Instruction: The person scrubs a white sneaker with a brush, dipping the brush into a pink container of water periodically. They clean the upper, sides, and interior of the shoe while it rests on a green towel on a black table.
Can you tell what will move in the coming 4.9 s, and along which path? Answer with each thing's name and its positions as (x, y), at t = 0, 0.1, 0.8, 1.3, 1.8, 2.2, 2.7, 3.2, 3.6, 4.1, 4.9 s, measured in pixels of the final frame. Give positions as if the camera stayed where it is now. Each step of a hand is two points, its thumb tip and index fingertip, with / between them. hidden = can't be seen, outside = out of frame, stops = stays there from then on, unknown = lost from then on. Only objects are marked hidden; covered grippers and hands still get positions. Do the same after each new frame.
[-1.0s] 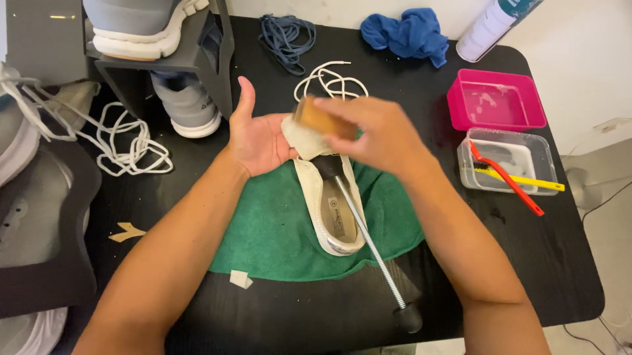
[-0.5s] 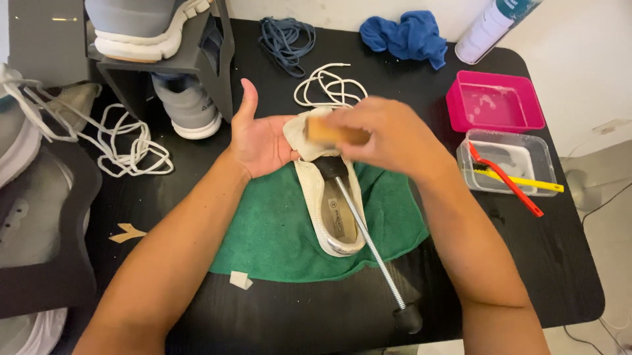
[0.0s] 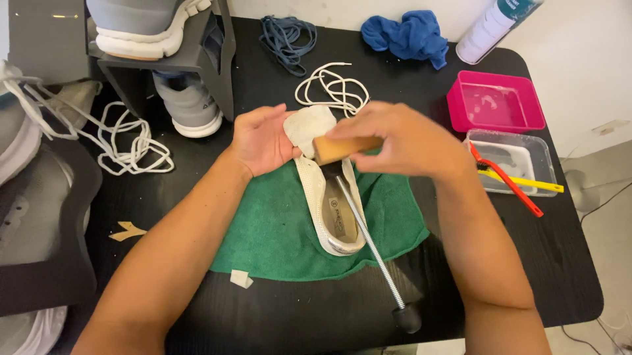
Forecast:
wooden scrub brush: (346, 147) (337, 138) (338, 124) (339, 137) (336, 141) (353, 98) (362, 168) (408, 163) (396, 165) (378, 181) (371, 195)
metal spring shoe tree with black ends: (369, 242) (369, 242) (369, 242) (369, 242) (369, 242) (369, 242) (369, 242) (369, 242) (368, 242) (359, 250) (353, 258)
left hand: (281, 105)/(316, 118) (275, 89)/(324, 106) (265, 84)/(326, 109) (256, 79)/(328, 115) (255, 82)/(326, 121) (257, 77)/(328, 116) (322, 117)/(314, 96) (335, 186)/(340, 174) (367, 178)/(360, 162) (352, 194)/(332, 159) (349, 204)/(312, 141)
right hand: (356, 158)/(330, 138) (343, 150)/(324, 130) (340, 141)/(328, 112) (341, 152)/(329, 125) (342, 155)/(322, 127) (349, 120)/(351, 77) (369, 182)/(364, 148) (408, 178)/(409, 145) (395, 178)/(398, 156) (379, 192)/(376, 167) (374, 203)/(369, 173)

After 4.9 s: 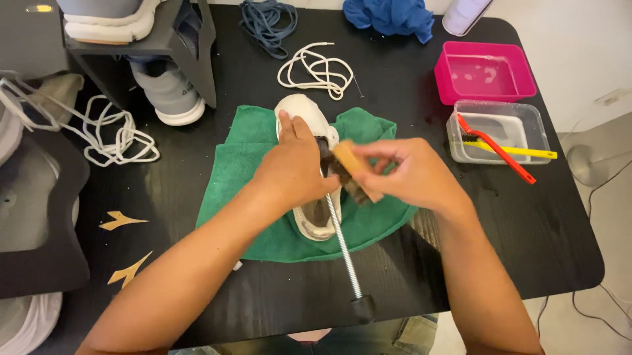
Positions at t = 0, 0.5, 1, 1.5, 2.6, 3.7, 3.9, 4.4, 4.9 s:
wooden scrub brush: (355, 172) (356, 159) (361, 174) (351, 206) (346, 189) (352, 184) (354, 175) (349, 201) (350, 194)
metal spring shoe tree with black ends: (341, 235) (330, 237) (331, 237) (303, 232) (307, 226) (304, 227) (306, 223) (303, 222) (298, 218)
left hand: (335, 182)/(294, 122) (330, 197)/(296, 124) (312, 247)/(318, 250) (309, 253)/(302, 230) (312, 224)/(312, 235) (285, 227)/(316, 224) (285, 225)/(315, 221) (291, 219)/(318, 222) (304, 219)/(309, 226)
right hand: (358, 179)/(353, 150) (356, 173)/(357, 146) (366, 189)/(351, 168) (362, 221)/(336, 200) (348, 208)/(330, 190) (357, 203)/(338, 176) (356, 193)/(342, 169) (357, 216)/(336, 202) (355, 214)/(343, 192)

